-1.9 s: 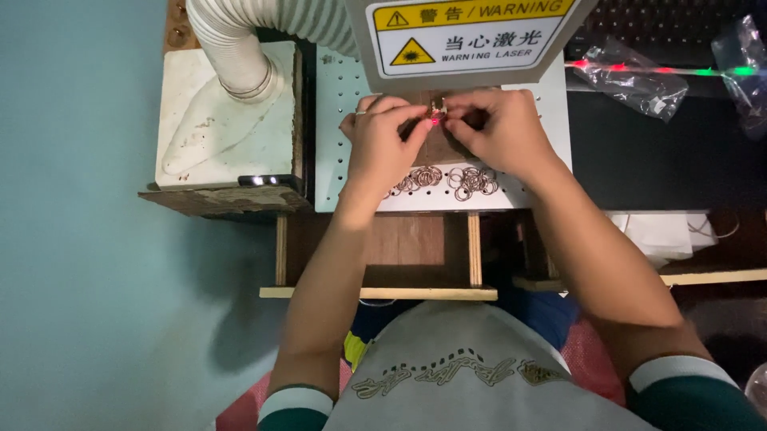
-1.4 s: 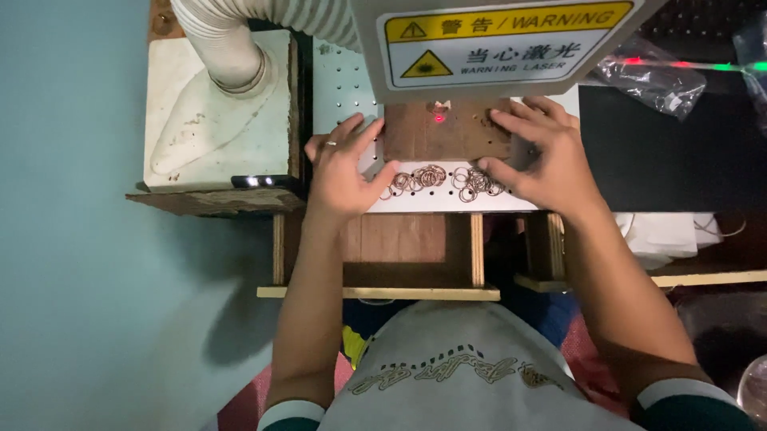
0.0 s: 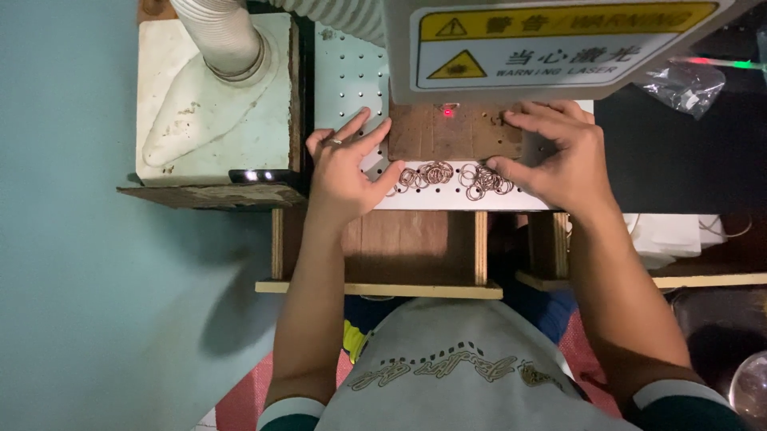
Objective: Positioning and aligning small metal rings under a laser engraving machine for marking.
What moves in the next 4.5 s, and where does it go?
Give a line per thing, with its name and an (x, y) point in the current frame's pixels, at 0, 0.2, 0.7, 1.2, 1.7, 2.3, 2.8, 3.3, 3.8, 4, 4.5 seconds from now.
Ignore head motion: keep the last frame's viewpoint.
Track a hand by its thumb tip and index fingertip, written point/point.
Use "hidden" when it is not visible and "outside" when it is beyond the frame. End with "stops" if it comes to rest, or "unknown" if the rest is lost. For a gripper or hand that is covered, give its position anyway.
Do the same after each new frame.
small metal ring: hidden hidden hidden hidden (389, 190) (389, 190) (389, 190) (401, 190) (443, 181) (451, 192) (454, 135)
left hand: (399, 169)/(388, 127) (400, 168)/(389, 125) (400, 170)/(388, 125) (398, 171)/(387, 126) (396, 165)/(383, 121) (391, 195)/(386, 185) (387, 205)/(387, 199) (397, 195)/(400, 194) (428, 185)/(436, 174) (447, 190)/(454, 183) (447, 148)/(448, 133)
right hand: (494, 162)/(510, 119) (494, 163)/(510, 119) (495, 164)/(508, 120) (495, 164)/(510, 119) (504, 152)/(529, 104) (488, 102)/(490, 67) (452, 106)/(457, 84) (481, 96)/(488, 77) (450, 183)/(452, 181) (451, 193)/(450, 183) (468, 137)/(467, 138)

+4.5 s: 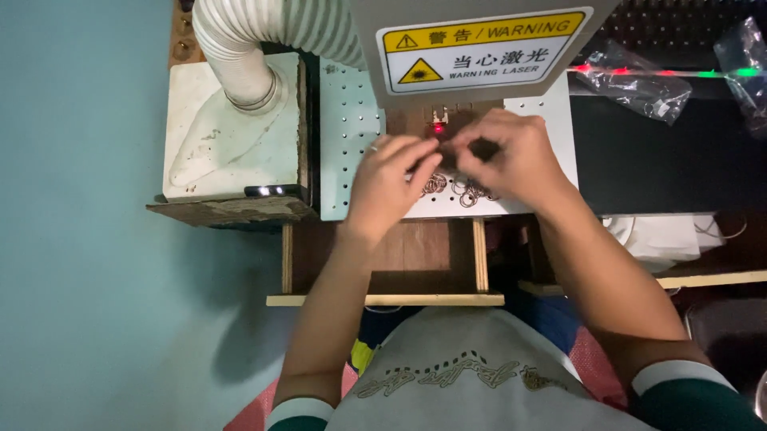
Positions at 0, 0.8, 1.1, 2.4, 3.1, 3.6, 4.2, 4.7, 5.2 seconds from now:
small metal ring: (442, 146) (439, 123) stops
left hand: (437, 158)/(437, 145) (427, 131)/(427, 124) (426, 130)/(425, 125) (429, 129)/(426, 126) (403, 181)/(383, 133) (402, 181)/(383, 133) (400, 177)/(380, 132) (390, 183)/(382, 173) (405, 190)/(406, 190)
right hand: (454, 146)/(453, 148) (454, 124)/(455, 120) (453, 126)/(455, 124) (455, 133)/(449, 128) (488, 171)/(494, 127) (485, 170)/(493, 127) (493, 166)/(501, 125) (495, 131)/(500, 111) (450, 122)/(447, 121)

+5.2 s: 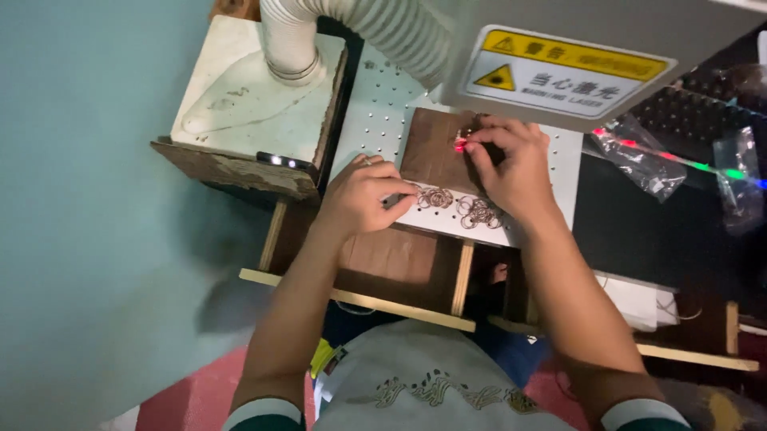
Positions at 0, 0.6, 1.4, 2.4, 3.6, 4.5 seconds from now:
small metal ring: hidden hidden (419, 193) (412, 189) (459, 153) (463, 142)
left hand: (413, 196)/(414, 197) (415, 194)/(414, 194) (415, 196)/(418, 193) (405, 189)/(411, 182) (454, 161)/(453, 150) (452, 144)/(453, 138)
right hand: (470, 146)/(468, 144) (479, 144)/(475, 142) (503, 146)/(508, 144) (509, 147)/(510, 147) (482, 151)/(486, 146) (472, 152)/(471, 146)

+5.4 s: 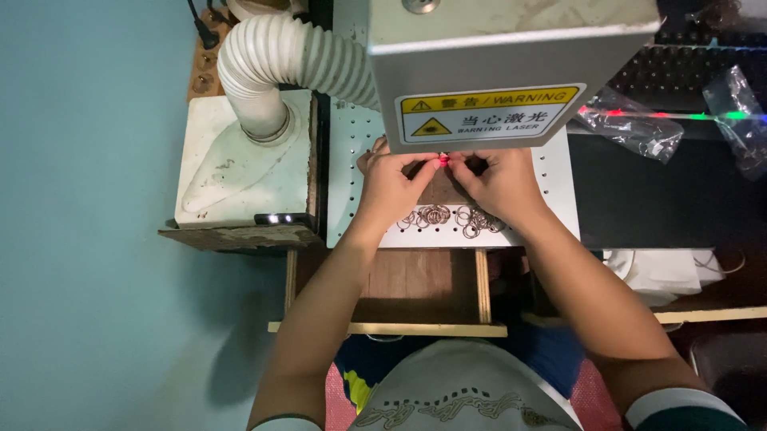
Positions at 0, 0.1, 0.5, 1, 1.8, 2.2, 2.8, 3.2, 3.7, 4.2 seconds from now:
small metal ring: (443, 157) (442, 157) (442, 160) (442, 160) (442, 160) (442, 160) (442, 160) (442, 160) (442, 160) (459, 145)
left hand: (437, 166)/(437, 157) (437, 165)/(436, 156) (412, 215)/(382, 166) (408, 205)/(389, 174) (405, 208)/(389, 177) (405, 208)/(389, 177) (405, 208)/(388, 177) (402, 204)/(384, 171) (377, 209)/(378, 211) (394, 215)/(398, 213)
right hand: (454, 159)/(451, 152) (456, 160)/(452, 155) (496, 211)/(510, 162) (491, 206)/(497, 167) (490, 206)/(497, 167) (492, 206)/(498, 167) (490, 209)/(498, 168) (497, 205)/(506, 167) (507, 166)/(508, 152) (471, 144)/(473, 127)

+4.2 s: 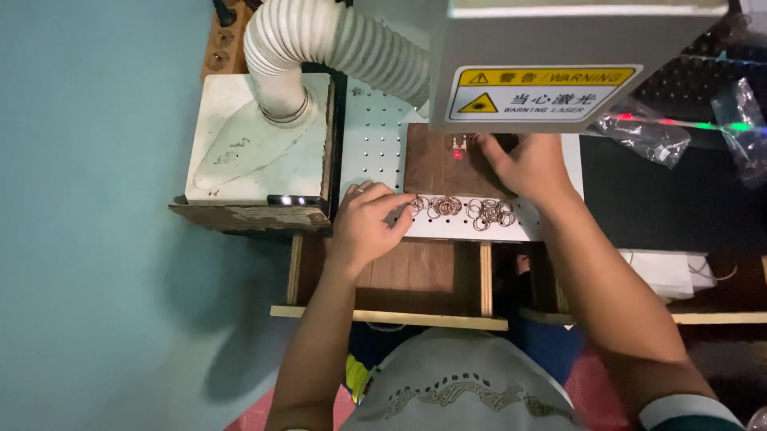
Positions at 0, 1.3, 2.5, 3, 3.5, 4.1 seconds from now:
small metal ring: (416, 202) (459, 230) (458, 151) stops
left hand: (408, 204)/(413, 202) (461, 234)/(465, 219) (448, 161)/(443, 145) (450, 155)/(453, 150) (449, 157)/(451, 150) (410, 193)/(397, 151)
right hand: (487, 139)/(490, 122) (461, 223)/(460, 221) (469, 157)/(464, 151) (469, 156)/(466, 152) (471, 155)/(465, 149) (508, 187)/(524, 153)

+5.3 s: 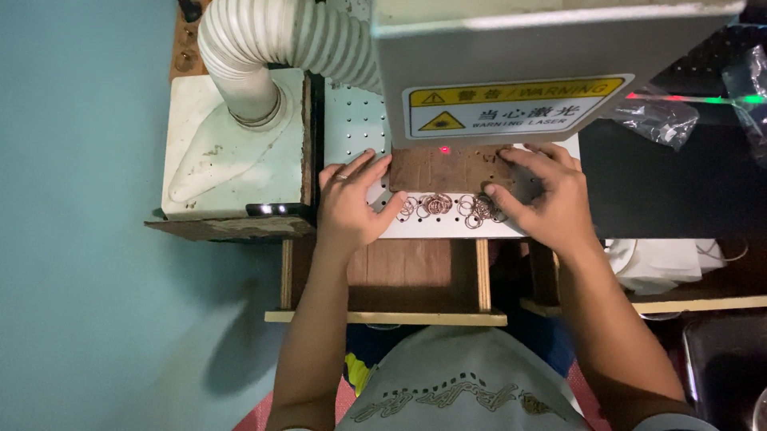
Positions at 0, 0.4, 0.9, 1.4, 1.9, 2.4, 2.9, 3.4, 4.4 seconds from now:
small metal ring: hidden hidden hidden hidden (402, 212) (402, 212) (403, 208) (426, 212) (447, 231)
left hand: (404, 195)/(390, 158) (404, 195)/(391, 158) (405, 196)/(390, 158) (400, 197)/(387, 157) (397, 195)/(382, 158) (391, 208)/(392, 208) (391, 209)/(393, 212) (415, 209)/(420, 201) (444, 226)/(450, 224)
right hand: (491, 189)/(503, 157) (493, 189)/(504, 157) (491, 188)/(504, 158) (493, 189)/(507, 157) (523, 163)/(532, 143) (455, 156)/(456, 149) (493, 117)/(496, 107) (433, 216)/(428, 212) (451, 225)/(447, 220)

